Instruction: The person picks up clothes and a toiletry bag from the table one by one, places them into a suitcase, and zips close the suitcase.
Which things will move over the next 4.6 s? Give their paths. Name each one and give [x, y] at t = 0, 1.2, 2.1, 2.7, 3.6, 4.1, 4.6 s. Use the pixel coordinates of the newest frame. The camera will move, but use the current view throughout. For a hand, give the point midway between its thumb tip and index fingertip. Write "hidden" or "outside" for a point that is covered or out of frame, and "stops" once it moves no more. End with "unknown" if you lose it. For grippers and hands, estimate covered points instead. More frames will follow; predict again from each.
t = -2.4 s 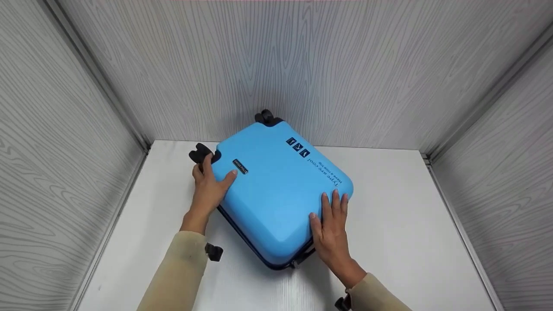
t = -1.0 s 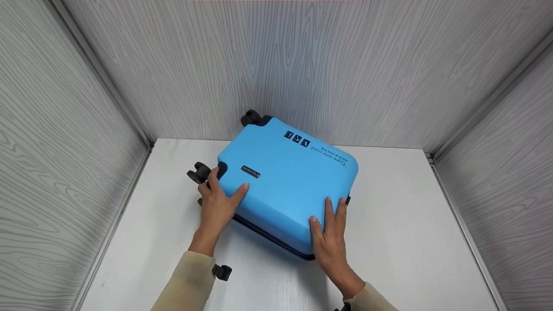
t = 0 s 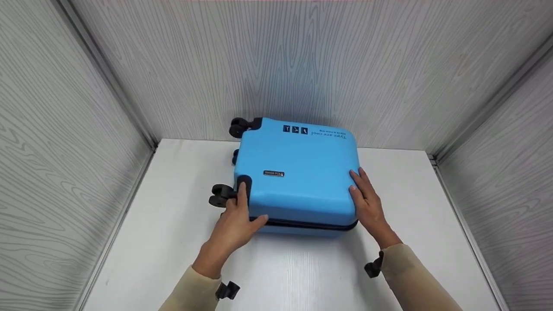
left hand: [251, 194] [272, 187] stops
right hand: [347, 173] [355, 176] [355, 205] [360, 219] [351, 226] stops

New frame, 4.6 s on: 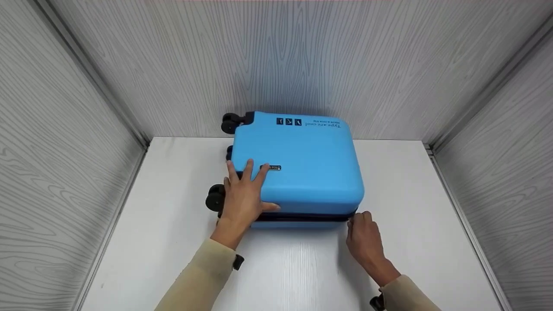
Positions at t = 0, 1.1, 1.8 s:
right hand: [347, 218] [331, 222] [329, 221]

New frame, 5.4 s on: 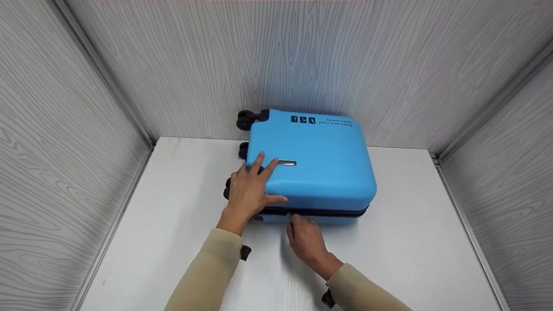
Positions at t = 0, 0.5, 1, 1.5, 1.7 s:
left hand: [279, 174] [279, 174] [279, 174] [276, 170] [267, 164]
right hand: [286, 220] [282, 220] [275, 220] [306, 207] [337, 189]

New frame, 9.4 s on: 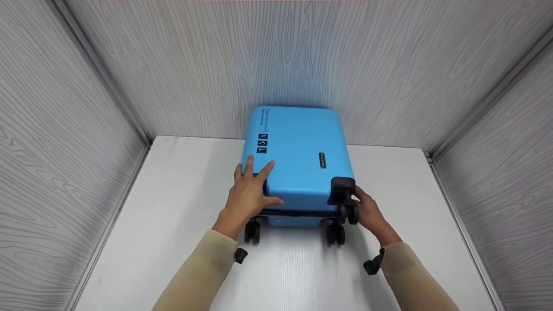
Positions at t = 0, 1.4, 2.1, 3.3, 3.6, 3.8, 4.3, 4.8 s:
right hand: [340, 185] [352, 201] [348, 210] [333, 219] [331, 218] [327, 219] [325, 221] [312, 220]

